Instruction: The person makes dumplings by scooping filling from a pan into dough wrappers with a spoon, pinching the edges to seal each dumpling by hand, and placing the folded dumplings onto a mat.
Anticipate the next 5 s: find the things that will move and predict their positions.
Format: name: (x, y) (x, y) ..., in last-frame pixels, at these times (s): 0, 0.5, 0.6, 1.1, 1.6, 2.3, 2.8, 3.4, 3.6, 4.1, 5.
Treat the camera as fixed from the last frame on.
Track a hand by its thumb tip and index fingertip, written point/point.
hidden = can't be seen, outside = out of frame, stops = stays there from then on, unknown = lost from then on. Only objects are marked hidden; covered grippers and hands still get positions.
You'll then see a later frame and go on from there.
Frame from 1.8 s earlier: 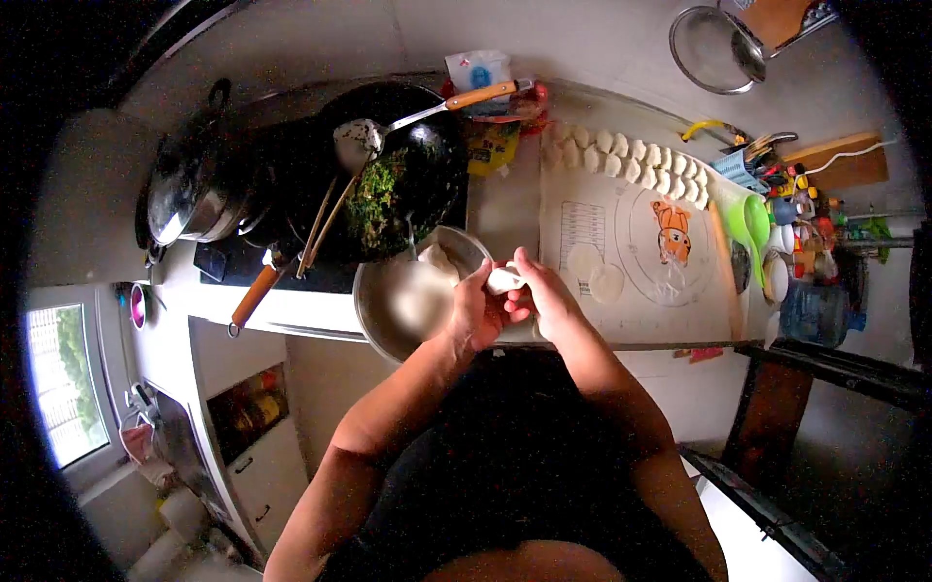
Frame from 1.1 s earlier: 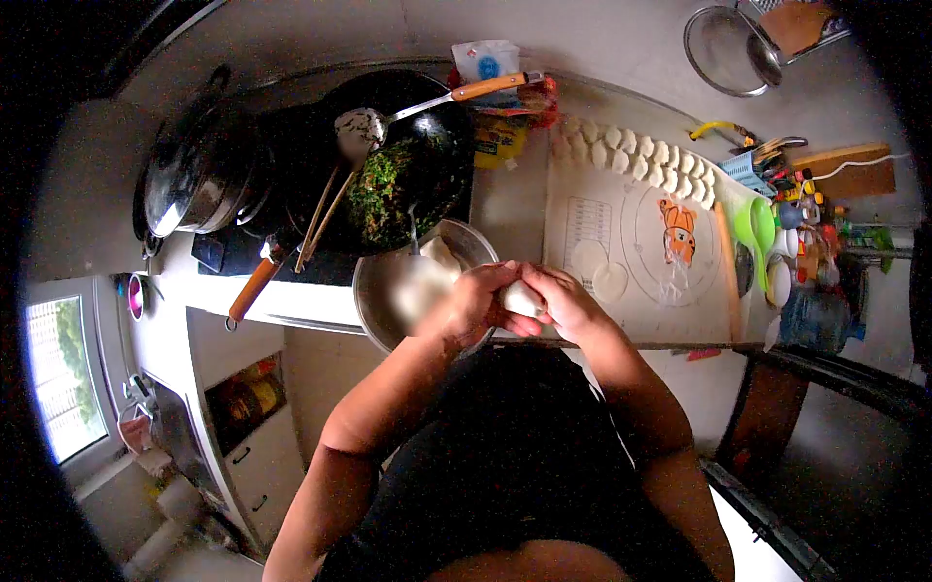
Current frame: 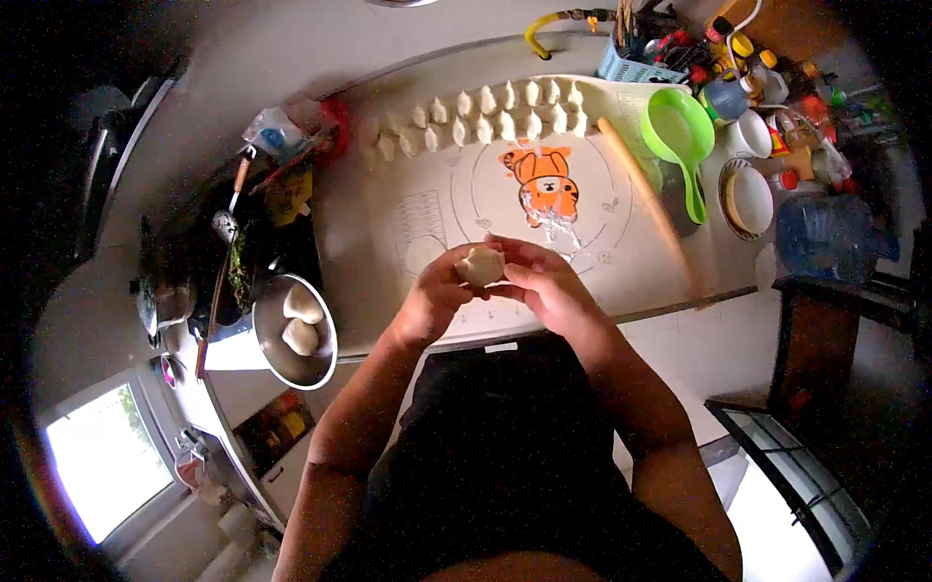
folded white dumpling: (481, 265) (544, 244) (547, 248) (540, 243) (550, 245) (548, 242) (625, 149) (603, 94) (602, 93) (575, 90) (604, 100)
wooden rolling pin: (651, 207) (651, 207) (651, 207) (651, 207) (648, 196) (676, 256) stops
left hand: (475, 285)/(490, 250) (511, 269)/(518, 236) (495, 276)/(499, 247) (493, 294)/(502, 283) (497, 276)/(507, 270) (502, 283)/(506, 280) (487, 283)/(493, 280) (489, 262)/(494, 261) (489, 263)/(494, 261) (490, 266)/(494, 263) (395, 331)/(392, 322)
right hand: (509, 263)/(488, 243) (557, 247)/(555, 240) (554, 248)/(553, 240) (546, 248)/(546, 246) (649, 213)/(660, 195) (569, 243)/(568, 229) (631, 151)/(633, 149) (607, 100)/(610, 95) (598, 106)/(606, 103) (579, 89)/(584, 88) (620, 254)/(625, 253)

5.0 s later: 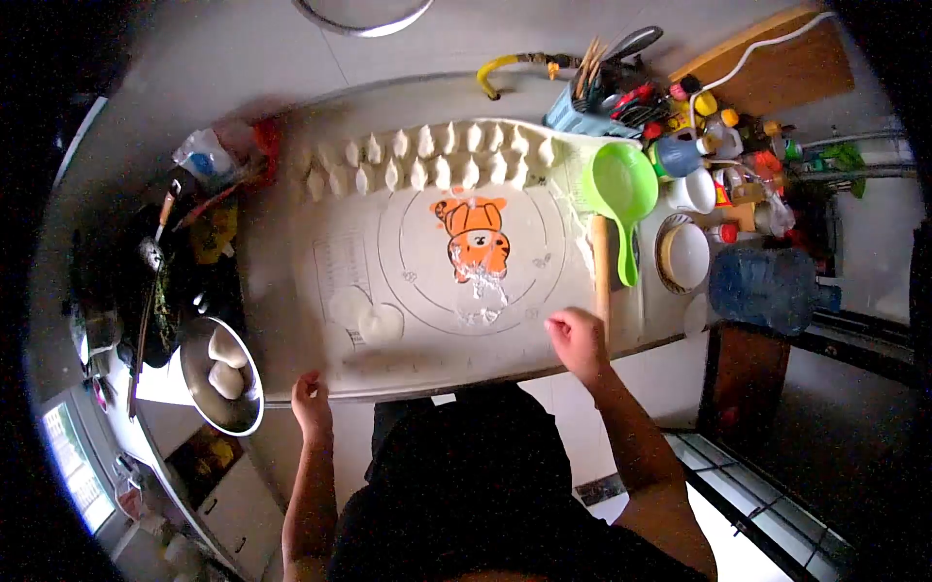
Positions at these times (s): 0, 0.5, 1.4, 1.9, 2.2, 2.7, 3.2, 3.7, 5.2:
blue utensil holder: (585, 113) (585, 113) (575, 103) (614, 115) (713, 249) (678, 334) (685, 319) stops
round dough wrapper: (382, 324) (382, 324) (382, 324) (382, 324) (382, 324) (382, 324) (382, 324) (382, 324) (247, 394)
left hand: (319, 384)/(316, 374) (317, 396)/(316, 387) (329, 390)/(334, 381) (348, 383)/(355, 371) (366, 372)/(374, 361) (387, 371)/(395, 359) (370, 376)/(372, 363) (212, 410)/(211, 401) (190, 410)/(196, 395)
right hand: (549, 323)/(554, 322) (574, 208)/(574, 209) (591, 116)/(587, 113) (661, 130)/(651, 130) (754, 267)/(739, 269) (704, 333)/(691, 336) (716, 332)/(700, 345) (346, 334)/(349, 326) (173, 390)/(146, 377)

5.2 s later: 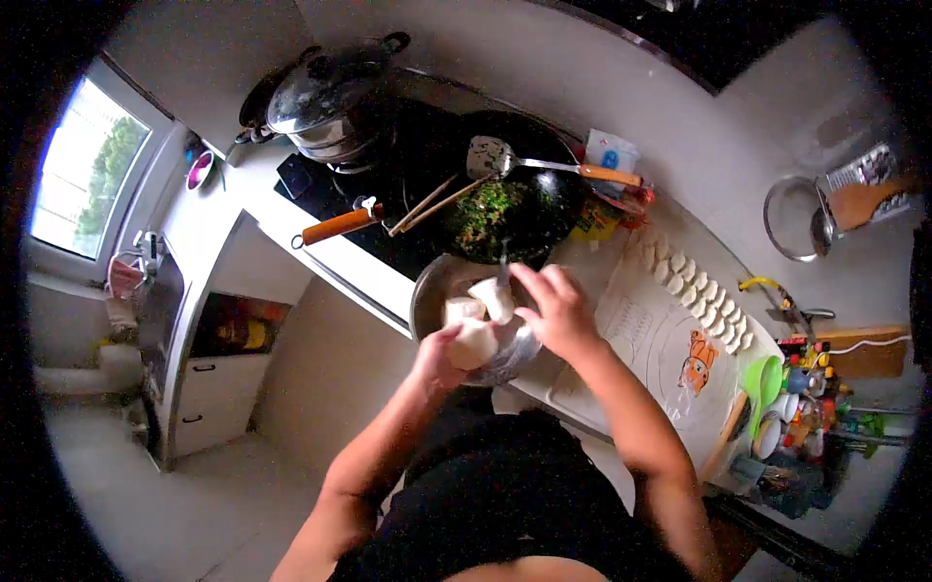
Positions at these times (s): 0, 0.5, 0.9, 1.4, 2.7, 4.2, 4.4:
round dough wrapper: (470, 345) (446, 332) (463, 331) (454, 323) (431, 305) (478, 234) (447, 255)
small metal spoon: (504, 256) (551, 209) (530, 195) (519, 230) (528, 246) (508, 223) (542, 220)
left hand: (464, 324)/(486, 319) (410, 275)/(443, 270) (433, 286)/(468, 289) (423, 287)/(451, 288) (401, 275)/(429, 268) (433, 204)/(471, 196) (405, 223)/(442, 212)
right hand: (525, 307)/(520, 270) (575, 210)/(570, 208) (541, 202)/(539, 197) (541, 225)/(533, 226) (566, 239)/(554, 243) (540, 273)/(537, 252) (584, 235)/(572, 229)

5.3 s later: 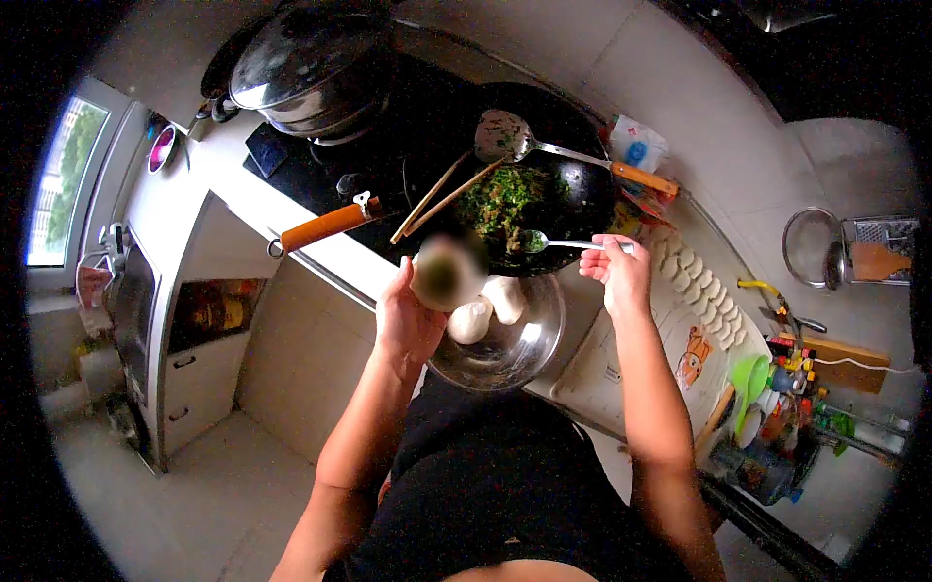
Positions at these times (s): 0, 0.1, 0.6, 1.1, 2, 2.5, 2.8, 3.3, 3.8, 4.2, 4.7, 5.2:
round dough wrapper: (444, 274) (449, 274) (455, 271) (448, 264) (466, 261) (517, 247) (514, 257) (503, 268) (507, 301) (502, 308) (496, 266) (511, 269)
small metal spoon: (568, 243) (568, 246) (575, 248) (565, 241) (586, 250) (539, 301) (592, 277) (572, 275) (560, 286) (552, 280) (576, 271) (583, 305)
left hand: (404, 259)/(443, 245) (411, 256)/(449, 244) (413, 255)/(452, 243) (409, 248)/(446, 233) (421, 242)/(464, 229) (467, 220)/(519, 210) (469, 227)/(524, 217) (456, 236)/(508, 226) (468, 262)/(522, 263) (466, 269)/(519, 271) (446, 243)/(497, 224) (462, 244)/(515, 230)
right hand: (609, 234)/(595, 237) (610, 238)/(597, 241) (622, 245)/(609, 245) (596, 242)/(586, 239) (639, 249)/(624, 249) (554, 354)/(554, 344) (640, 309)/(630, 294) (626, 257)/(612, 260) (606, 247)/(596, 258) (587, 239)/(584, 248) (669, 290)/(654, 286) (634, 331)/(628, 321)

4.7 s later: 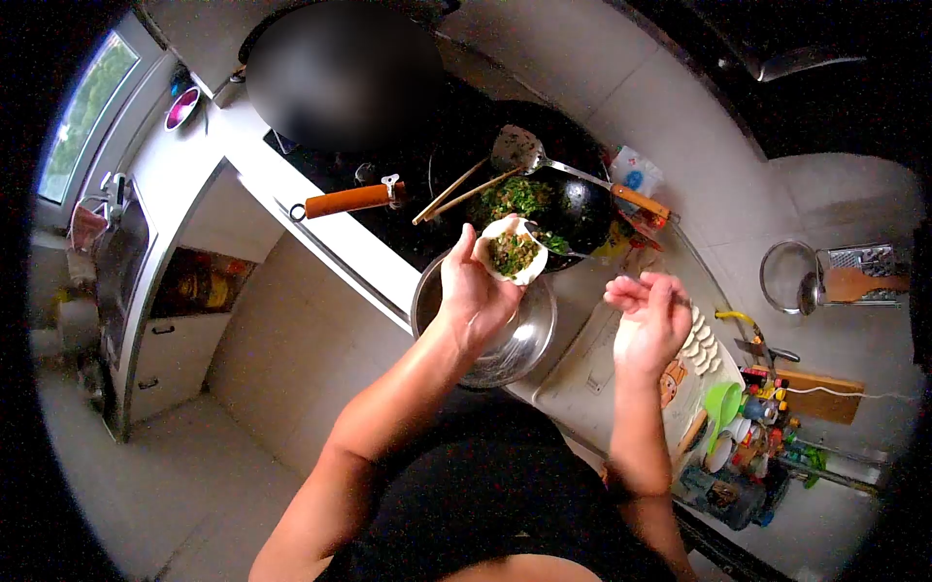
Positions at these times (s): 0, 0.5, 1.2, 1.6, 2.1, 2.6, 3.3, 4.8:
round dough wrapper: (511, 252) (524, 257) (526, 276) (519, 283) (520, 296) (518, 297) (500, 273) (604, 358)
small metal spoon: (585, 258) (589, 285) (582, 274) (591, 261) (606, 263) (565, 275) (590, 236) (538, 264)
left hand: (470, 225)/(517, 215) (484, 229)/(531, 222) (489, 239)/(536, 240) (488, 239)/(536, 246) (495, 247)/(545, 266) (493, 248)/(541, 267) (463, 237)/(513, 238) (609, 379)/(620, 324)
right hand: (664, 279)/(651, 275) (634, 310)/(628, 303) (636, 260)/(624, 263) (644, 243)/(632, 249) (661, 228)/(648, 238) (609, 236)/(603, 248) (629, 235)/(620, 239) (609, 361)/(629, 346)

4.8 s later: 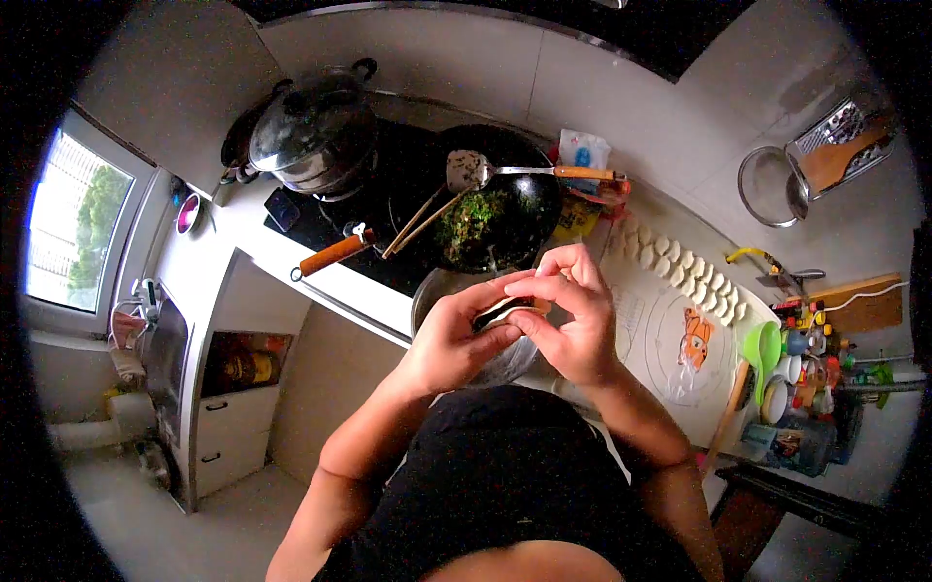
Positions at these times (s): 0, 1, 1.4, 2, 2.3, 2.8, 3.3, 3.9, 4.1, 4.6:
round dough wrapper: (507, 310) (506, 310) (528, 303) (543, 284) (559, 290) (570, 304) (565, 310) (568, 302) (581, 291) (571, 295)
left hand: (521, 329)/(524, 278) (522, 321)/(520, 287) (520, 307)/(522, 271) (546, 306)/(532, 262) (558, 314)/(549, 265) (566, 332)/(568, 287) (574, 333)/(570, 288) (571, 316)/(568, 263) (554, 292)/(547, 277) (561, 304)/(557, 282)
right hand: (510, 311)/(516, 290) (521, 320)/(528, 287) (546, 302)/(557, 284) (563, 310)/(573, 290) (573, 303)/(585, 289) (583, 310)/(602, 295) (586, 304)/(594, 287) (581, 310)/(571, 279) (592, 305)/(589, 277) (573, 314)/(586, 286)

